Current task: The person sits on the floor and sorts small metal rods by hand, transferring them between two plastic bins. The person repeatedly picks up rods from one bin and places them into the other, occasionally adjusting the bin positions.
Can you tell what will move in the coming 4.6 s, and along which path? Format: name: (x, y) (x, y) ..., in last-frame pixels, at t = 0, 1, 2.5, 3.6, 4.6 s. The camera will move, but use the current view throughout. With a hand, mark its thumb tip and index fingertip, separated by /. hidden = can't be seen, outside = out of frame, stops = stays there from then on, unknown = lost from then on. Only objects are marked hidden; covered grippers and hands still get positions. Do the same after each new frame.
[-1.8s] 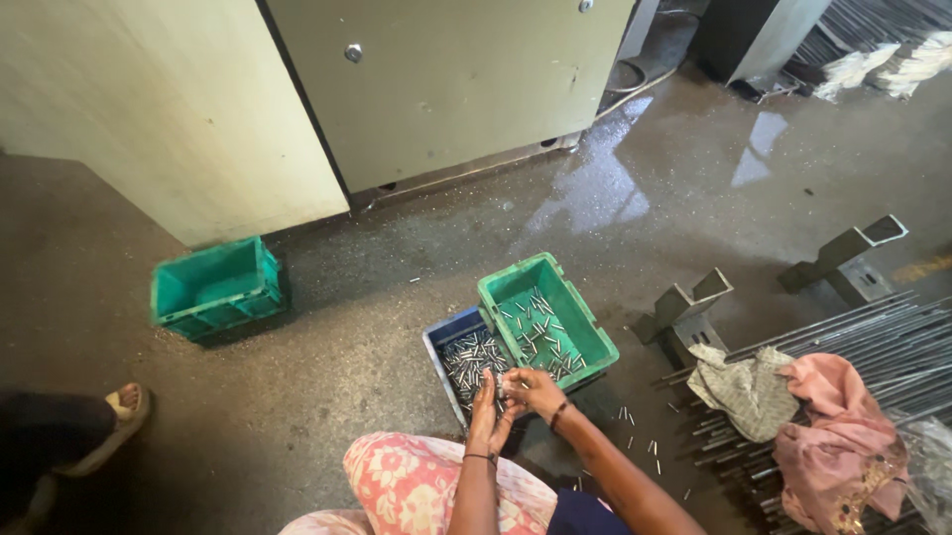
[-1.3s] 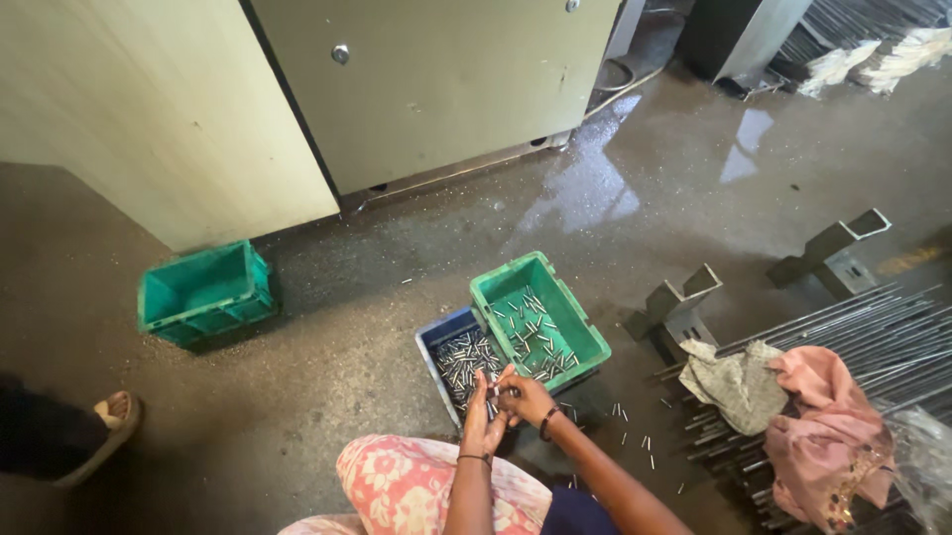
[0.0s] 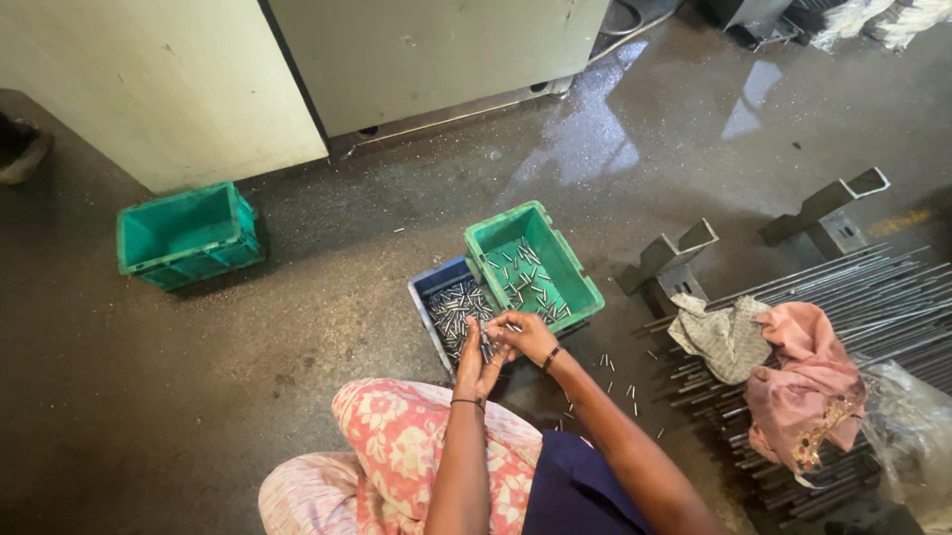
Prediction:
left hand: (469, 319)/(497, 324) (454, 318)/(488, 304) (457, 320)/(487, 310) (467, 318)/(499, 312) (471, 319)/(472, 318)
right hand: (493, 333)/(491, 329) (490, 327)/(485, 322) (492, 328)/(490, 332) (496, 328)/(491, 324) (489, 315)/(507, 288)

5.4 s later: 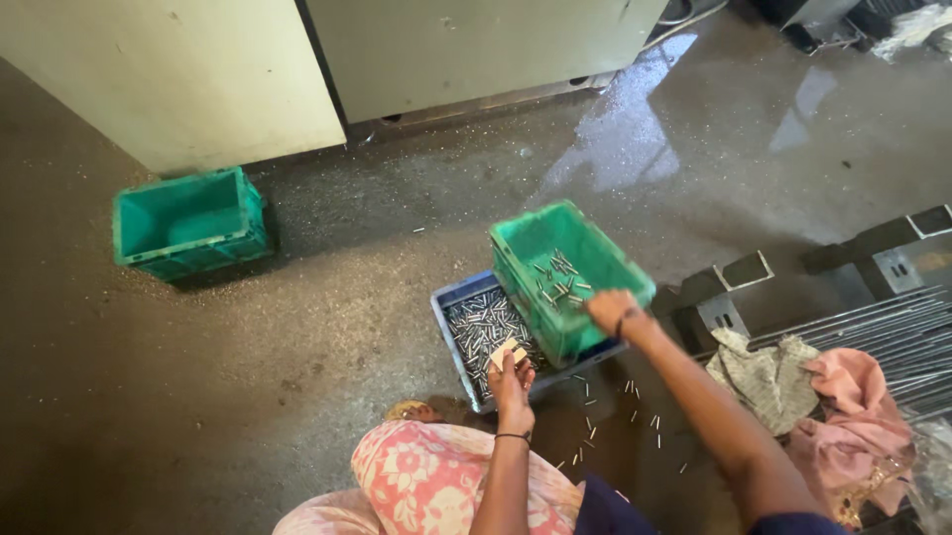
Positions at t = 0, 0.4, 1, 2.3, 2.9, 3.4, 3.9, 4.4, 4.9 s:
light green plastic bin with rods: (570, 278) (558, 249) (579, 292) (580, 312) stops
handful of small metal rods: hidden hidden hidden (544, 278) (545, 308) (592, 318) (558, 393) (512, 428) (532, 422)
left hand: (509, 354)/(509, 353) (509, 351)/(510, 351) (506, 355)/(505, 353) (511, 353)/(510, 350) (507, 351)/(507, 348) (512, 353)/(512, 350) (524, 383)/(540, 372) (491, 391)/(503, 385) (506, 389)/(528, 392)
right hand: (598, 313)/(580, 311) (570, 247)/(560, 242) (600, 353)/(591, 351) (535, 287)/(535, 275) (543, 305)/(541, 299) (592, 293)/(589, 292) (579, 360)/(570, 359) (513, 414)/(504, 409) (572, 386)/(558, 368)

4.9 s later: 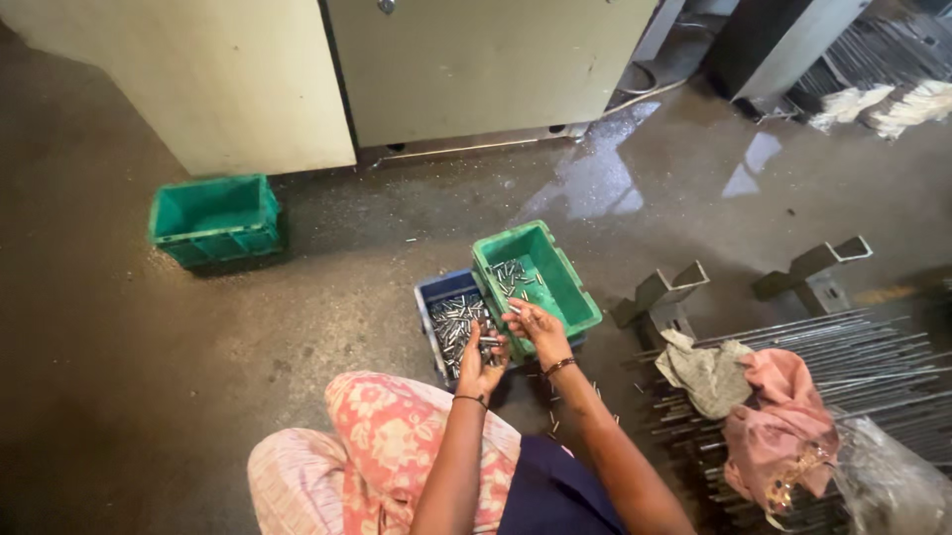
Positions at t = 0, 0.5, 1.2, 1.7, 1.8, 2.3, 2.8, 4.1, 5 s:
right hand: (522, 312)/(513, 302) (509, 327)/(503, 327) (522, 316)/(513, 331) (493, 343)/(496, 339) (500, 336)/(496, 338) (503, 329)/(497, 328) (495, 347)/(500, 342) (517, 313)/(508, 324) (498, 330)/(495, 328)

